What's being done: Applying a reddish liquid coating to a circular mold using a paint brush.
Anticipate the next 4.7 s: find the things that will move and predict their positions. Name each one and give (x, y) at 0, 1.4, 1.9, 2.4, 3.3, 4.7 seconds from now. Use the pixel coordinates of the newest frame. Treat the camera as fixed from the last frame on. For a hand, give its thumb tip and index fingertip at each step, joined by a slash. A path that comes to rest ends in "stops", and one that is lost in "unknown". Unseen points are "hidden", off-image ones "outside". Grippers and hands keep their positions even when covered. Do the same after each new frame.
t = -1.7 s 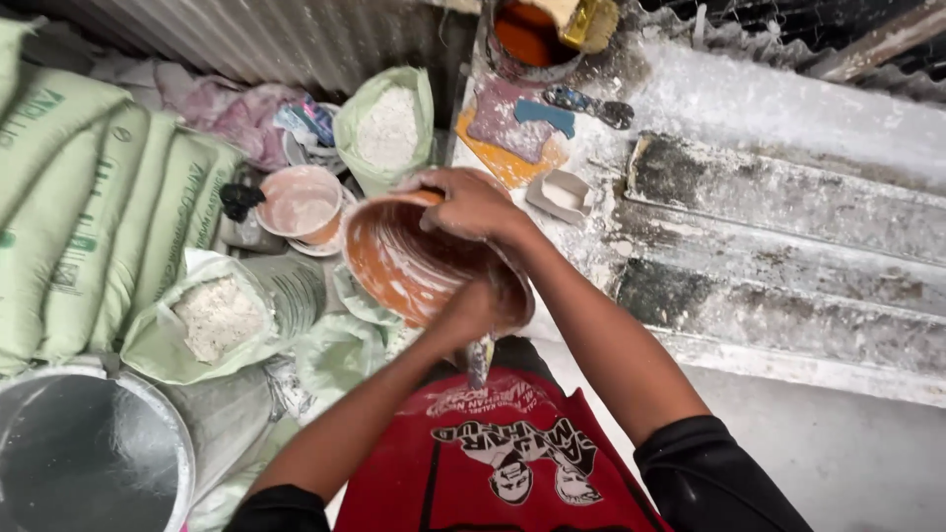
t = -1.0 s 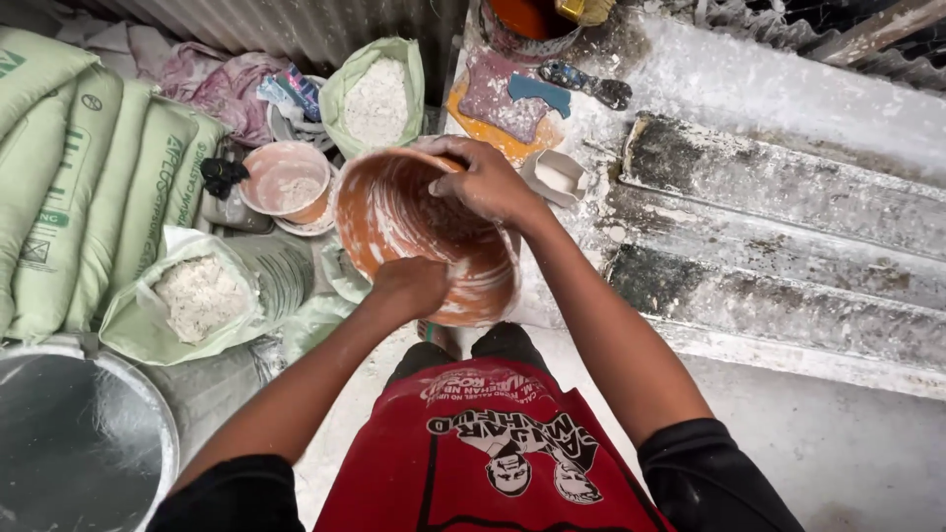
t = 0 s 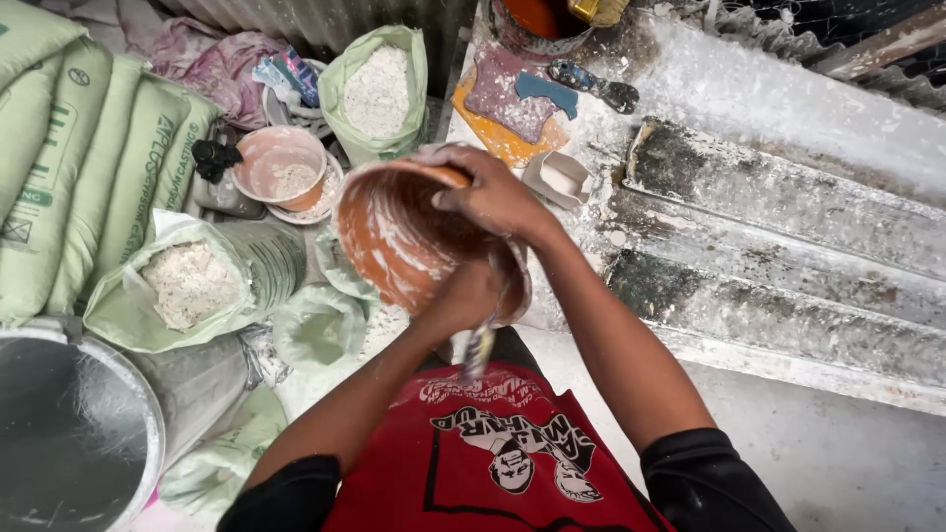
orange plastic bucket: (432, 244) (436, 219) (441, 239) (437, 232) (455, 235) (512, 251)
plaster-crusted scraper with purple and yellow handle: (482, 331) (423, 250) (403, 251) (410, 224) (460, 264) (565, 256)
left hand: (494, 296)/(489, 307) (447, 245)/(450, 254) (441, 244)/(442, 252) (457, 214)/(451, 220) (492, 248)/(492, 257) (558, 224)/(559, 242)
right hand: (439, 210)/(428, 170) (449, 176)/(433, 144) (442, 202)/(427, 167) (444, 189)/(430, 154) (471, 197)/(451, 159) (575, 206)/(570, 184)

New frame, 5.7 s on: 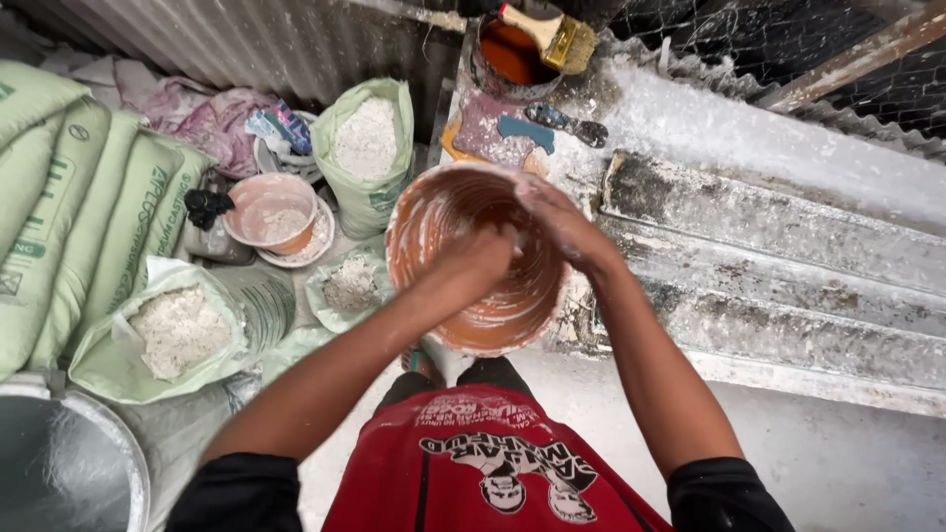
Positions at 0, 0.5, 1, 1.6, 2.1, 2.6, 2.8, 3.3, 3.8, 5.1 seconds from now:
orange plastic bucket: (476, 259) (448, 247) (439, 254) (433, 243) (432, 245) (431, 247) (438, 254) (518, 273) (533, 282) (521, 276)
plaster-crusted scraper with purple and yellow handle: (417, 234) (345, 212) hidden hidden hidden (327, 262) (325, 202) (344, 274) (367, 279) (419, 303)
left hand: (502, 254)/(505, 250) (402, 196)/(402, 183) (390, 221)/(387, 215) (387, 222)/(389, 224) (385, 223)/(384, 225) (365, 248)/(361, 239) (366, 214)/(364, 213) (360, 274)/(356, 267) (395, 292)/(373, 274) (418, 285)/(415, 287)
right hand: (531, 193)/(517, 181) (444, 174)/(438, 166) (408, 181)/(407, 176) (422, 163)/(422, 159) (417, 168)/(414, 157) (428, 173)/(419, 162) (437, 183)/(419, 170) (577, 291)/(594, 260) (609, 312)/(611, 281) (597, 272)/(586, 246)

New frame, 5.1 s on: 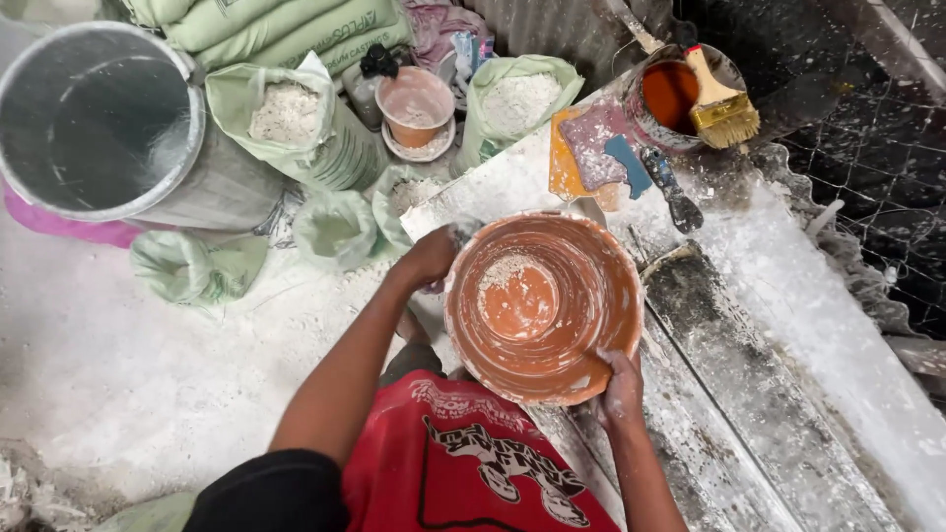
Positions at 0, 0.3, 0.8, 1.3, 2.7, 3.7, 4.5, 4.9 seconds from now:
orange plastic bucket: (542, 307) (513, 291) (399, 263) (413, 149) (570, 171) (528, 167) (518, 171) (462, 64)
plaster-crusted scraper with purple and yellow handle: (452, 248) (394, 252) (301, 260) outside (435, 109) (495, 151) (513, 197) (541, 190)
left hand: (464, 233)/(460, 238) (405, 258)/(396, 262) (315, 256)/(329, 252) (191, 14)/(211, 23) (465, 129)/(466, 133) (476, 158)/(481, 161) (500, 199)/(489, 205) (505, 187)/(498, 181)
right hand: (603, 356)/(614, 333) (572, 311)/(595, 288) (514, 214)/(484, 217) (494, 163)/(470, 172) (613, 274)/(628, 252) (576, 133)/(564, 91) (558, 149)/(541, 107) (489, 157)/(446, 167)

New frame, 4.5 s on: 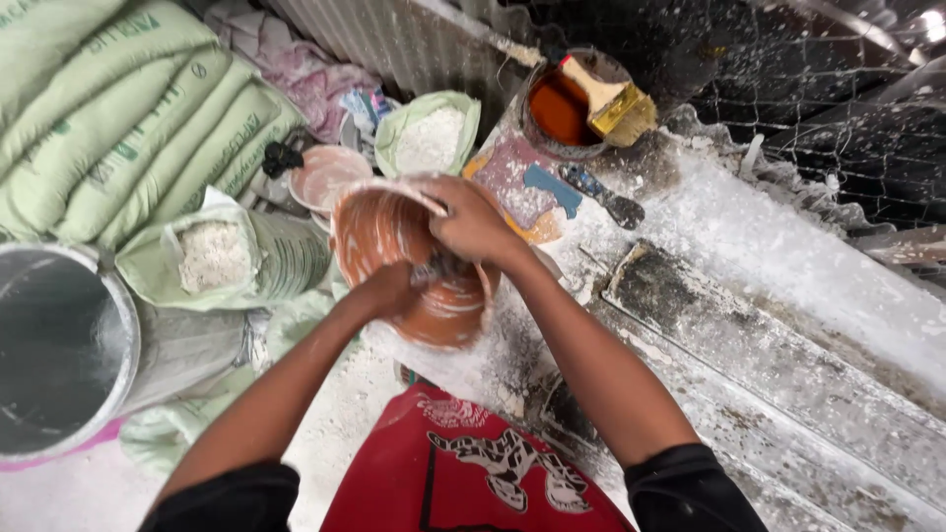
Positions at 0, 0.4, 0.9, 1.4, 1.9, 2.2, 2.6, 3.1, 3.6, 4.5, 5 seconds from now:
orange plastic bucket: (414, 263) (305, 207) (347, 207) (719, 225) (679, 288) (664, 284) (638, 305) (648, 306) (655, 297) (446, 260) (451, 255)
plaster-crusted scraper with purple and yellow handle: (426, 275) (452, 249) (479, 222) (503, 198) (542, 191) stops
wide paint brush with wooden handle: (609, 102) (609, 102) (609, 102) (609, 102) (609, 102) (559, 105) (547, 59) (573, 71) (570, 84) (400, 279) (439, 272)
left hand: (415, 284)/(410, 289) (412, 276)/(405, 268) (410, 277)/(407, 257) (474, 213)/(477, 198) (534, 128)/(534, 114) (564, 106)/(519, 95) (559, 54)/(533, 42) (582, 93)/(574, 86) (582, 88)/(589, 75) (426, 279)/(423, 256) (458, 277)/(451, 279)
right hand: (439, 227)/(406, 194) (364, 301)/(328, 333) (402, 306)/(371, 315) (757, 312)/(838, 262) (720, 356)/(770, 316) (722, 341)/(760, 300) (701, 364)/(713, 341) (711, 363)/(721, 346) (721, 348)/(712, 344) (505, 319)/(524, 253) (498, 332)/(521, 272)

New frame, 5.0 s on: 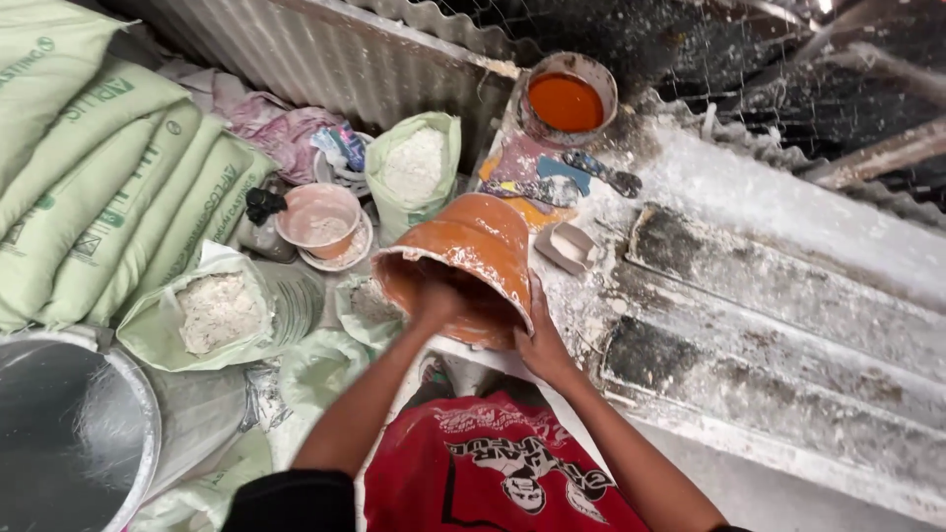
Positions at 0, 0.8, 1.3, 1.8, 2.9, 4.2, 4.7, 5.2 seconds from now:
orange plastic bucket: (461, 270) (455, 271) (479, 293) (464, 292) (460, 284) (460, 285) (461, 296) (448, 303)
wide paint brush with wooden handle: (440, 293) (454, 312) (462, 289) (475, 295) (461, 272) (474, 310) (424, 287) (447, 289)
left hand: (458, 294)/(452, 297) (477, 321)/(471, 316) (471, 251)/(482, 243) (503, 302)/(499, 297) (448, 249)/(451, 260) (498, 330)/(491, 323) (448, 297)/(436, 284) (488, 284)/(479, 274)
right hand: (518, 334)/(530, 274) (509, 334)/(529, 275) (512, 260)/(509, 231) (492, 246)/(484, 230) (466, 223)/(456, 213) (471, 223)/(469, 214) (467, 243)/(464, 224) (455, 254)/(450, 231)

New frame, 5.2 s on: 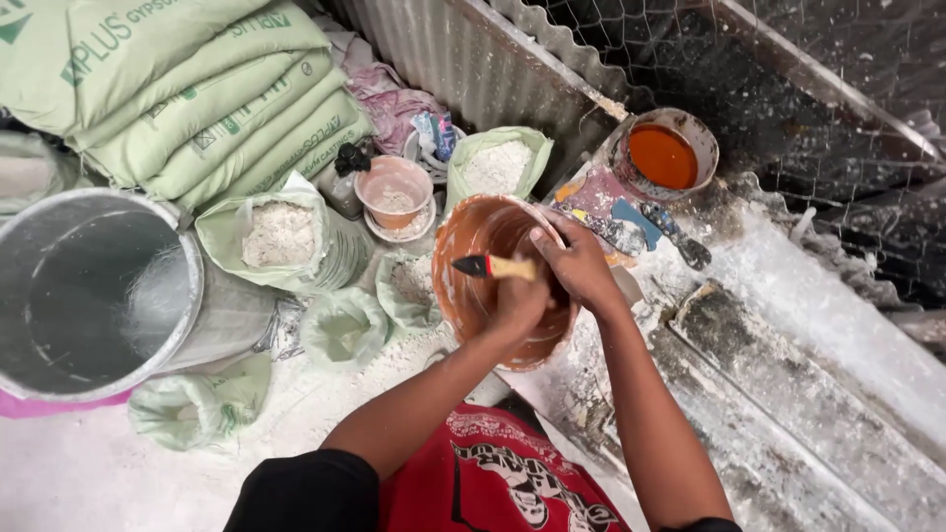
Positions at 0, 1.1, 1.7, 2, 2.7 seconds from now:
orange plastic bucket: (506, 281) (500, 287) (511, 288) (521, 282) (615, 267)
wide paint brush with wooden handle: (510, 267) (520, 290) (529, 307) (434, 237) (372, 299)
left hand: (542, 286)/(535, 276) (550, 301)/(539, 288) (559, 321)/(539, 319) (470, 221)/(451, 211) (391, 275)/(387, 272)
right hand: (532, 238)/(534, 219) (509, 228)/(504, 213) (529, 223)/(522, 218) (556, 250)/(554, 217) (684, 311)/(678, 270)

